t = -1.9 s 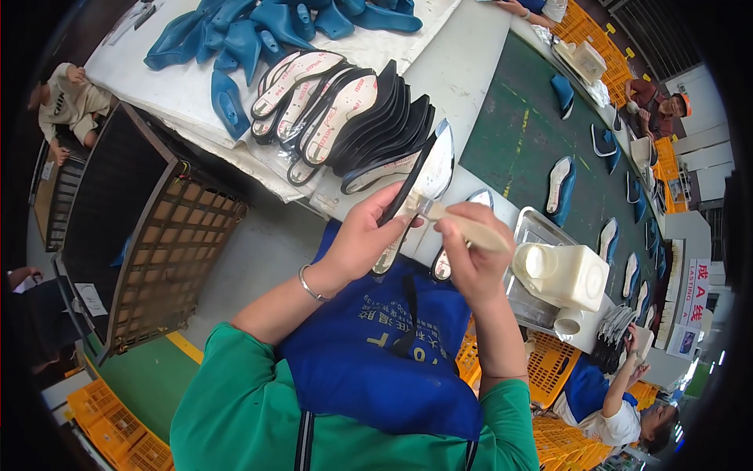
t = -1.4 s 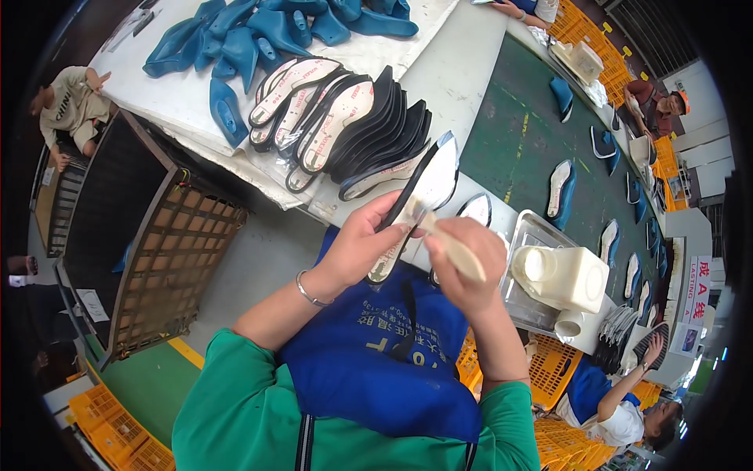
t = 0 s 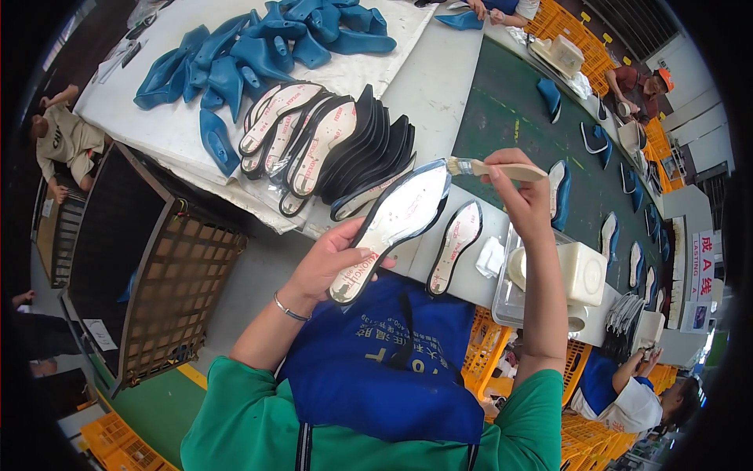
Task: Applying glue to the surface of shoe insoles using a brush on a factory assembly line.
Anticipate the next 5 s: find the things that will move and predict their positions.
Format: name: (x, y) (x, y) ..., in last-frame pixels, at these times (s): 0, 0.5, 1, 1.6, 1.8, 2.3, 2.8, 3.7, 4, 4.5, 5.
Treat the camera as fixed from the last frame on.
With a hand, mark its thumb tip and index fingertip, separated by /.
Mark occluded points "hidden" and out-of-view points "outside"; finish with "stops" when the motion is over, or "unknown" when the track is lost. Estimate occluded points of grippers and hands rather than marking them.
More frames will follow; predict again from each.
wooden-handled glue brush: (494, 170) (503, 171) (502, 153) (397, 228) (418, 217) (469, 231) (475, 216) (479, 224) (491, 231) (495, 238) (520, 284)
white insole with black edge: (392, 226) (389, 227) (372, 222) (345, 153) (369, 146) (434, 157) (442, 146) (453, 156) (465, 162) (481, 169) (518, 210)
blue plastic shoe last: (278, 26) (278, 26) (278, 26) (278, 26) (278, 26) (278, 26) (278, 26) (278, 26) (278, 26) (322, 30) (466, 84)
left hand: (371, 251)/(382, 219) (363, 255)/(376, 225) (350, 254)/(360, 223) (346, 182)/(352, 151) (278, 153)/(288, 136) (236, 89)/(227, 85) (242, 70)/(246, 54) (255, 69)/(255, 63) (307, 30)/(303, 33) (315, 26)/(313, 29) (462, 83)/(456, 65)
right hand: (490, 171)/(486, 168) (503, 171)/(496, 167) (504, 148)/(498, 150) (378, 221)/(371, 206) (398, 216)/(389, 202) (452, 225)/(448, 214) (459, 211)/(457, 204) (463, 221)/(460, 212) (473, 226)/(470, 220) (478, 234)/(474, 223) (504, 279)/(498, 265)

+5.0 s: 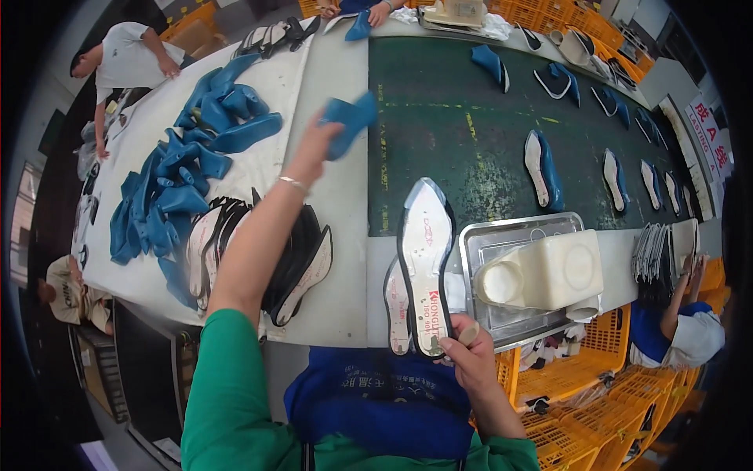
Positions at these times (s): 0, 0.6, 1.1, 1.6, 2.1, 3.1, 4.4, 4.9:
wooden-handled glue brush: (466, 338) (480, 303) (388, 182) (413, 212) (501, 329) (525, 291) (471, 340) (487, 305)
white insole with black edge: (426, 265) (466, 255) (385, 159) (410, 194) stops
white insole with black edge: (306, 280) (306, 280) (306, 280) (306, 280) (312, 263) (392, 315) (407, 339) (400, 342)
blue plastic shoe last: (349, 121) (400, 171) (430, 201) stops
left hand: (338, 128)/(329, 109) (394, 210)/(398, 180) (332, 315)/(334, 293) (281, 292)/(278, 277) (288, 286)/(283, 269) (378, 339)/(388, 313) (378, 364)/(394, 345) (369, 367)/(385, 349)
right hand: (441, 341)/(434, 325) (461, 303)/(458, 295) (396, 188)/(400, 182) (410, 222)/(415, 210) (513, 315)/(501, 324) (522, 290)/(522, 291) (473, 340)/(472, 333) (493, 304)/(491, 300)

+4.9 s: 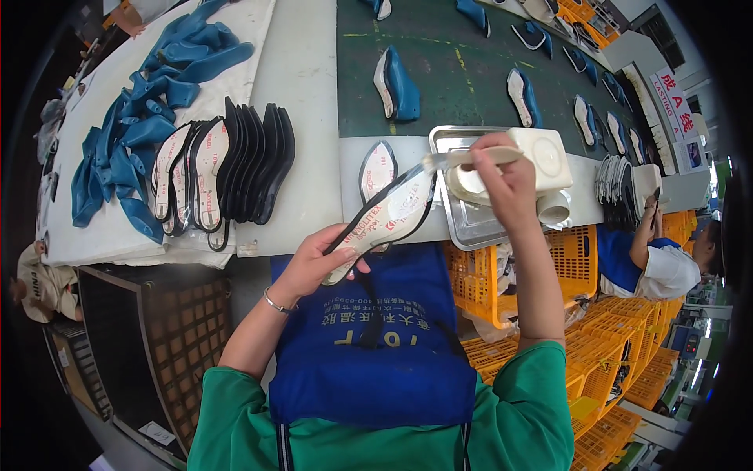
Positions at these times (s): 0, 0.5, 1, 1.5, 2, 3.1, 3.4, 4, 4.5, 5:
wooden-handled glue brush: (471, 158) (500, 150) (470, 164) (448, 177) (416, 201) (352, 154) (360, 211) (369, 130) (334, 104) (347, 123)
white insole with black edge: (384, 220) (377, 217) (370, 217) (354, 205) (335, 207) (289, 212) (291, 234) (256, 264) (241, 272) (238, 255)
left hand: (354, 250)/(367, 233) (346, 251)/(360, 233) (345, 249)/(358, 228) (351, 232)/(360, 209) (347, 226)/(352, 200) (321, 230)/(320, 199) (326, 235)/(327, 198) (299, 267)/(300, 228) (280, 284)/(281, 247) (272, 277)/(274, 238)
right hand: (476, 154)/(473, 155) (494, 148)/(488, 148) (475, 160)/(470, 160) (450, 179)/(448, 178) (408, 211)/(414, 201) (350, 160)/(355, 157) (359, 210)/(360, 204) (378, 119)/(376, 128) (332, 101)/(334, 108) (349, 106)/(346, 114)

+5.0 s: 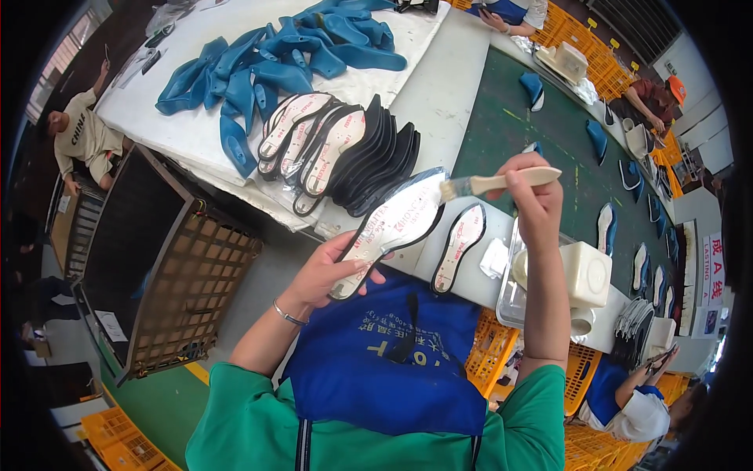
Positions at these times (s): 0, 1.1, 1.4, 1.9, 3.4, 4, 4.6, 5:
wooden-handled glue brush: (499, 183) (521, 252) (530, 254) (566, 286) (533, 267) (539, 285) (564, 253) (527, 204)
white insole with black edge: (392, 230) (424, 227) (423, 206) stops
white insole with black edge: (333, 150) (333, 150) (333, 150) (346, 139) (463, 210) (475, 229) (437, 200) (449, 219)
left hand: (367, 263)/(380, 234) (408, 240)/(406, 219) (392, 223)/(392, 206) (333, 163)/(326, 150) (447, 229)/(460, 222) (454, 244)/(471, 239) (417, 222)/(432, 203) (424, 241)/(437, 229)
right hand: (507, 172)/(500, 176) (534, 255)/(531, 252) (541, 260)/(539, 253) (567, 288)/(569, 283) (533, 266)/(532, 272) (550, 282)/(546, 285) (572, 257)/(563, 249) (521, 203)/(520, 195)

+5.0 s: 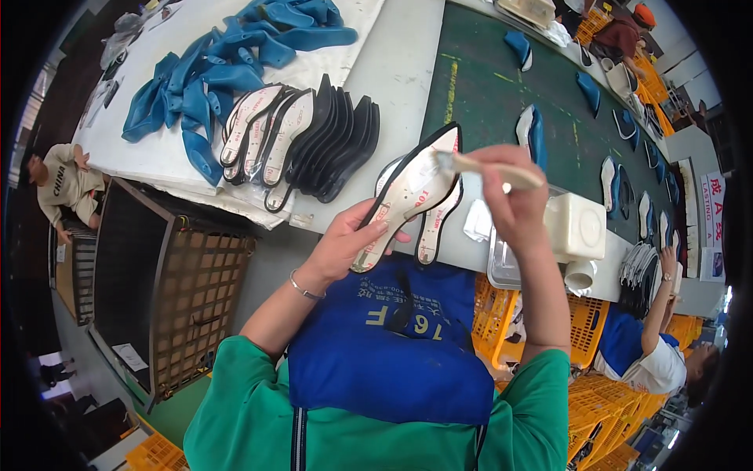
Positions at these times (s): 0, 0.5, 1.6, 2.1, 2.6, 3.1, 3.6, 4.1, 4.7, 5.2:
wooden-handled glue brush: (487, 168) (490, 186) (520, 172) (504, 176) (483, 181) (481, 174) (458, 180) (455, 170) (461, 172) (498, 151)
left hand: (386, 222)/(401, 206) (383, 225)/(399, 210) (372, 232)/(389, 215) (381, 221)/(398, 207) (386, 213)/(399, 196) (388, 213)/(400, 193) (393, 213)/(404, 194) (393, 217)/(401, 192) (396, 223)/(405, 199) (388, 217)/(402, 200)
right hand: (480, 168)/(479, 159) (483, 184)/(483, 177) (520, 168)/(515, 163) (508, 174)/(503, 168) (479, 183)/(479, 181) (477, 175)/(479, 173) (451, 187)/(457, 178) (441, 175)/(449, 171) (454, 168)/(458, 167) (499, 147)/(497, 146)

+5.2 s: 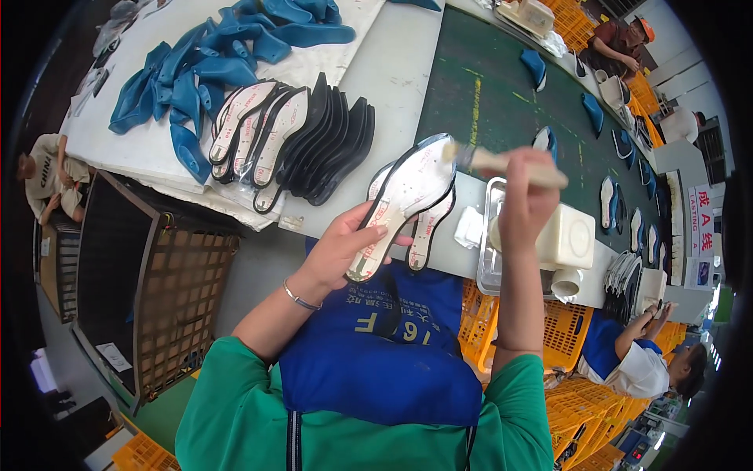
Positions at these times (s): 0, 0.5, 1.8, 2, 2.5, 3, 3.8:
wooden-handled glue brush: (504, 165) (445, 238) (438, 202) (466, 206) (471, 213) (480, 229) (490, 227)
white insole with black edge: (402, 201) (398, 203) (430, 150) (455, 157) (467, 168) (476, 178) (490, 184)
blue plastic shoe last: (319, 35) (319, 35) (319, 35) (319, 35) (321, 37) (356, 65) (439, 112)
left hand: (386, 226)/(400, 208) (383, 222)/(397, 203) (354, 135)/(361, 114) (310, 73)/(313, 59) (311, 45)/(319, 26) (356, 82)/(377, 58) (433, 130)/(427, 103)
right hand: (505, 161)/(502, 160) (438, 237)/(448, 235) (417, 205)/(412, 200) (445, 200)/(441, 199) (451, 208)/(447, 205) (460, 223)/(455, 216) (474, 223)/(470, 224)

